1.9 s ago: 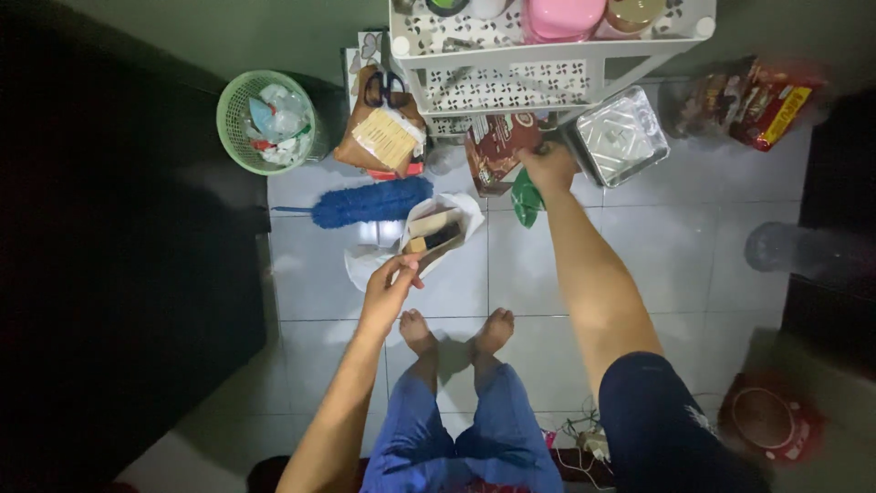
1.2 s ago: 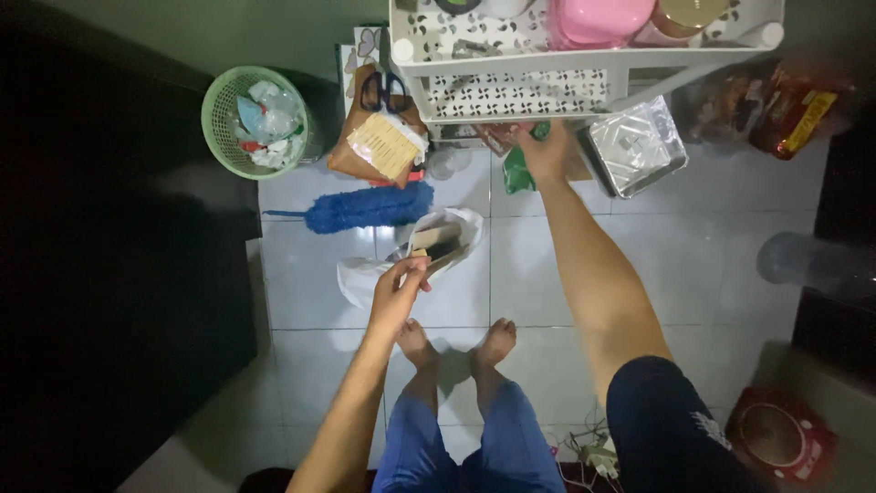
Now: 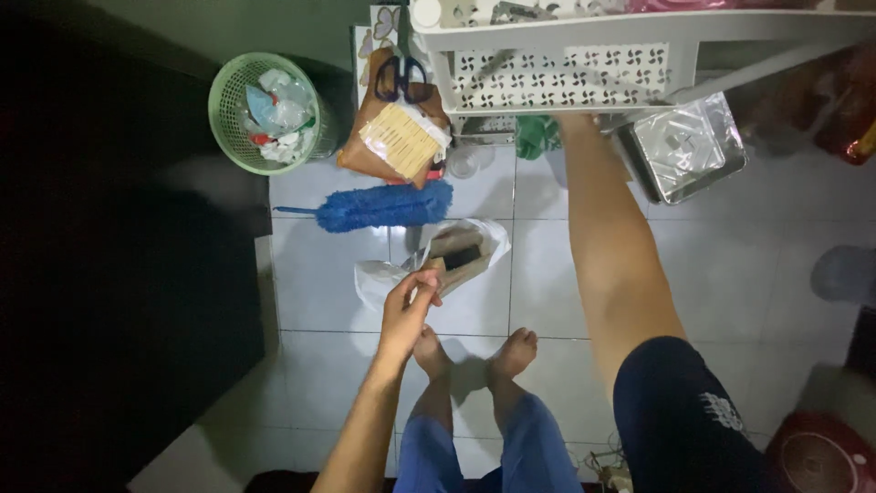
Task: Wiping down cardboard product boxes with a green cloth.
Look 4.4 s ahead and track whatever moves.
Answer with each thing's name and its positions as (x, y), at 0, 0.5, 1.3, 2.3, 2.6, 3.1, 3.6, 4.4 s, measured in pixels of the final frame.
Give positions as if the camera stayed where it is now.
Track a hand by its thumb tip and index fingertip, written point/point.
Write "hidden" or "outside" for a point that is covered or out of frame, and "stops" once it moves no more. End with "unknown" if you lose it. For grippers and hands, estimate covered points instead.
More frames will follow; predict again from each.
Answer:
green checked cloth: (537, 136) (536, 159) (632, 419) outside (511, 486) outside outside outside
yellow sesame biscuit box: (454, 256) (446, 244) (483, 477) outside outside outside outside outside
white plastic bag: (389, 278) (385, 276) (329, 462) outside outside outside outside outside
left hand: (433, 281)/(439, 277) (424, 280)/(430, 270) (410, 472)/(449, 424) outside outside outside outside outside
right hand: (536, 78)/(549, 57) (537, 116)/(546, 89) (619, 381)/(621, 353) outside (507, 485)/(506, 469) outside/(426, 490) outside outside

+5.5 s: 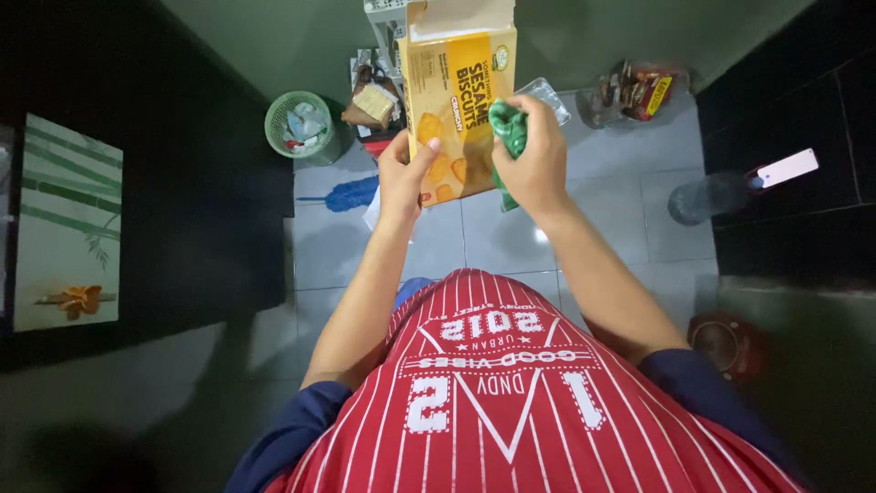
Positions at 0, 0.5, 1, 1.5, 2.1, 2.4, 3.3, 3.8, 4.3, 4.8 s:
green checked cloth: (509, 133) (509, 97) (494, 84) (457, 130) (445, 182) (420, 191) (460, 152) (466, 155) (469, 149) (469, 187)
yellow sesame biscuit box: (458, 110) (450, 112) (440, 114) (437, 114) (430, 105) (439, 95) (459, 108) (463, 108) (486, 113) (460, 112)
white plastic bag: (375, 210) (443, 218) (328, 203) (327, 207) (336, 205) (338, 206) (353, 210) (369, 220) (373, 217) (364, 218)
left hand: (437, 144)/(435, 137) (416, 142)/(418, 134) (410, 141)/(413, 130) (400, 132)/(410, 128) (395, 126)/(406, 125) (404, 126)/(414, 124) (425, 140)/(429, 138) (432, 145)/(436, 138) (448, 159)/(445, 142) (424, 144)/(425, 131)
right hand: (500, 141)/(511, 104) (489, 110)/(496, 70) (475, 91)/(481, 54) (447, 142)/(449, 98) (446, 195)/(435, 166) (435, 192)/(424, 160) (468, 152)/(461, 122) (469, 162)/(460, 134) (479, 145)/(468, 115) (473, 188)/(464, 163)

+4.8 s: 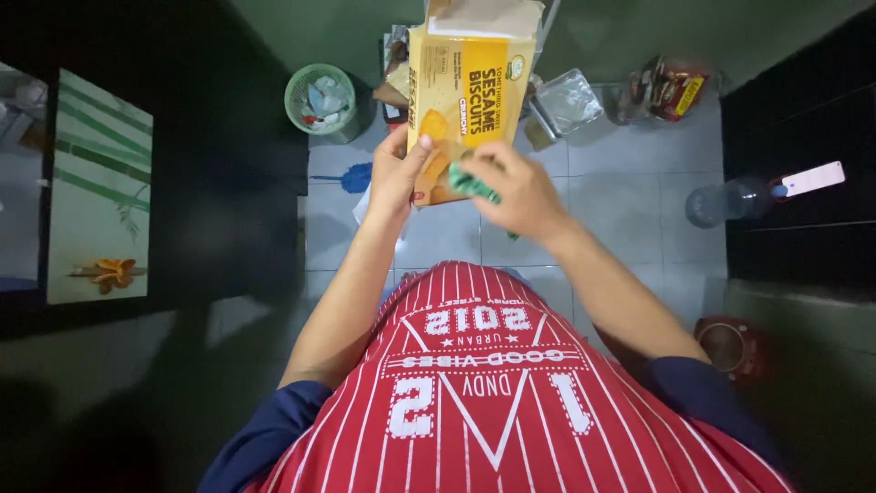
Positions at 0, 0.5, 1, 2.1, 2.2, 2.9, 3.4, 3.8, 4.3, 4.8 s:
green checked cloth: (472, 185) (462, 192) (457, 191) (489, 150) (520, 136) (476, 163) (476, 159) (494, 147) (479, 157) (478, 154)
yellow sesame biscuit box: (468, 104) (461, 99) (458, 97) (439, 82) (440, 80) (437, 64) (438, 57) (442, 65) stops
white plastic bag: (363, 210) (338, 209) (349, 201) (411, 221) (413, 222) (425, 219) (420, 211) (359, 201) (348, 204) (402, 225)
left hand: (429, 136)/(430, 121) (423, 129)/(425, 120) (416, 123)/(423, 115) (399, 112)/(417, 116) (397, 115)/(416, 113) (401, 109)/(418, 106) (402, 102)/(419, 96) (409, 102)/(421, 103) (404, 102)/(414, 100) (412, 103)/(421, 102)
right hand: (477, 186)/(469, 160) (464, 194)/(461, 166) (458, 194)/(455, 166) (473, 161)/(478, 132) (499, 140)/(510, 109) (474, 166)/(475, 132) (468, 159)/(473, 125) (481, 145)/(493, 111) (469, 154)/(480, 121) (475, 154)/(481, 121)

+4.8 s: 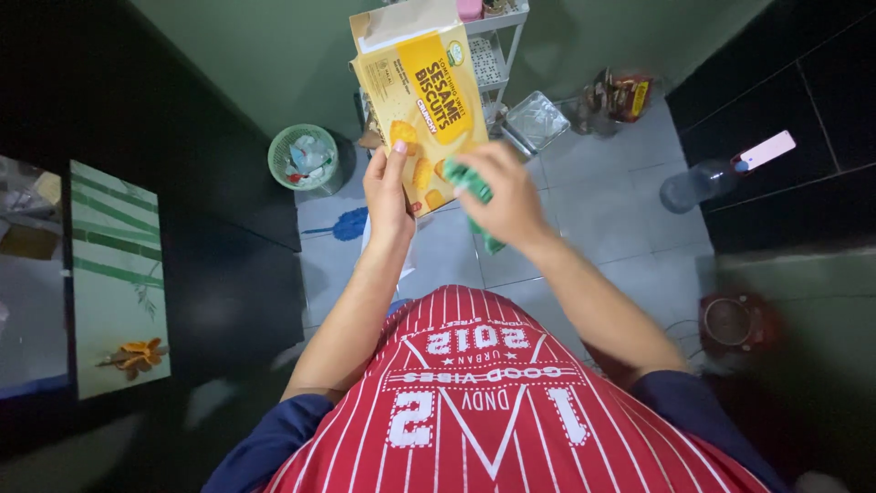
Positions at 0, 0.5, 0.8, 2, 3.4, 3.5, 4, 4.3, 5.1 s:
green checked cloth: (468, 183) (484, 204) (533, 163) (470, 154) (408, 137) (422, 119) (455, 108) (479, 100) (525, 65)
yellow sesame biscuit box: (423, 110) (443, 108) (451, 109) (428, 77) (388, 59) (387, 59) (413, 49) (444, 49) (469, 52)
white plastic bag: (405, 262) (383, 252) (398, 252) (424, 224) (378, 200) (379, 202) (361, 188) (431, 200) (421, 188)
left hand: (399, 146)/(408, 145) (420, 145)/(428, 142) (428, 146)/(434, 139) (406, 117)/(413, 113) (363, 94)/(374, 98) (365, 94)/(374, 98) (396, 85)/(404, 87) (422, 84)/(430, 84) (450, 89)/(453, 87)
right hand: (465, 184)/(466, 153) (483, 202)/(478, 172) (515, 169)/(520, 137) (462, 163)/(456, 129) (404, 148)/(396, 117) (416, 128)/(408, 96) (444, 116)/(443, 83) (474, 100)/(476, 64) (506, 75)/(510, 38)

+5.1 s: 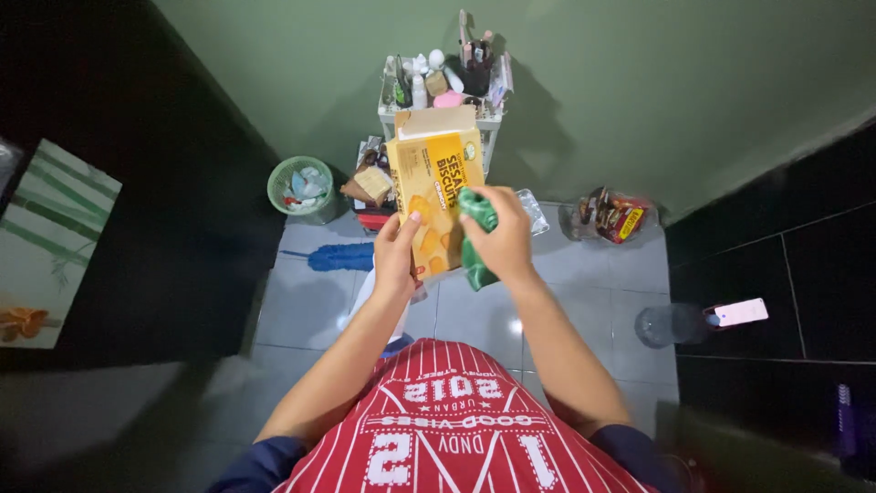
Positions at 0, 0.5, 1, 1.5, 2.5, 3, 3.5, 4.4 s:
green checked cloth: (478, 219) (448, 222) (389, 233) (365, 250) (437, 238) (440, 245) (420, 239) (383, 256)
yellow sesame biscuit box: (438, 189) (417, 184) (365, 190) (350, 189) (404, 197) (395, 208) (394, 203) (379, 202)
white plastic bag: (365, 299) (390, 313) (334, 336) (272, 309) (318, 306) (378, 324) (316, 314) (326, 324)
left hand: (414, 217)/(419, 213) (393, 213)/(400, 208) (344, 218)/(353, 215) (326, 218)/(336, 219) (378, 221)/(386, 223) (372, 233)/(380, 229) (369, 231)/(377, 228) (349, 224)/(360, 225)
right hand: (460, 223)/(467, 194) (437, 225)/(445, 196) (381, 233)/(383, 203) (363, 253)/(362, 223) (429, 249)/(427, 221) (428, 253)/(428, 224) (412, 239)/(415, 212) (380, 250)/(384, 222)

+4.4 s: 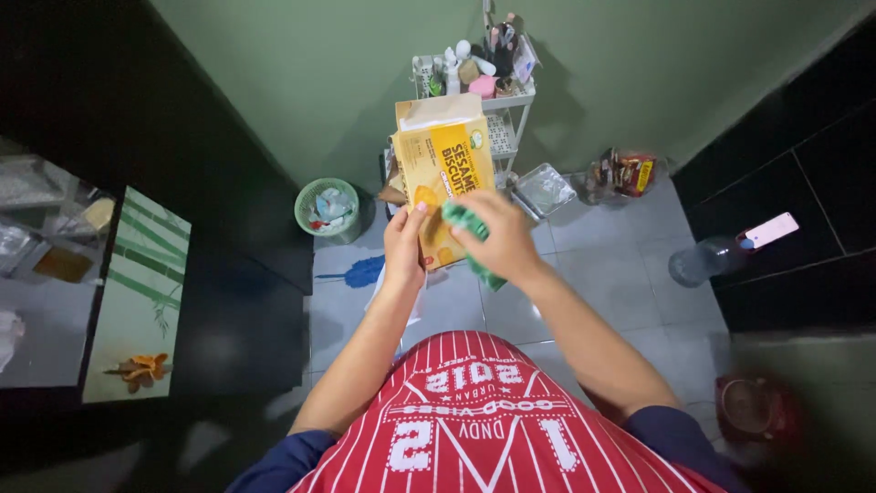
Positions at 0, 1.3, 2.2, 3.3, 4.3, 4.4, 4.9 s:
green checked cloth: (467, 226) (470, 198) (511, 239) (478, 268) (533, 276) (516, 284) (519, 293)
yellow sesame biscuit box: (445, 178) (453, 206) (467, 203) (470, 207) (488, 238) (490, 236) (507, 239)
white plastic bag: (415, 304) (368, 299) (393, 300) (387, 294) (437, 331) (409, 308) (429, 316)
left hand: (420, 205)/(429, 205) (429, 223)/(433, 222) (441, 225)/(444, 220) (446, 231)/(449, 227) (459, 252)/(465, 245) (463, 251)/(468, 244) (476, 253)/(484, 248)
right hand: (463, 221)/(464, 192) (466, 194)/(469, 167) (501, 239)/(506, 214) (479, 266)/(477, 243) (519, 274)/(531, 252) (513, 283)/(522, 258) (517, 292)/(524, 266)

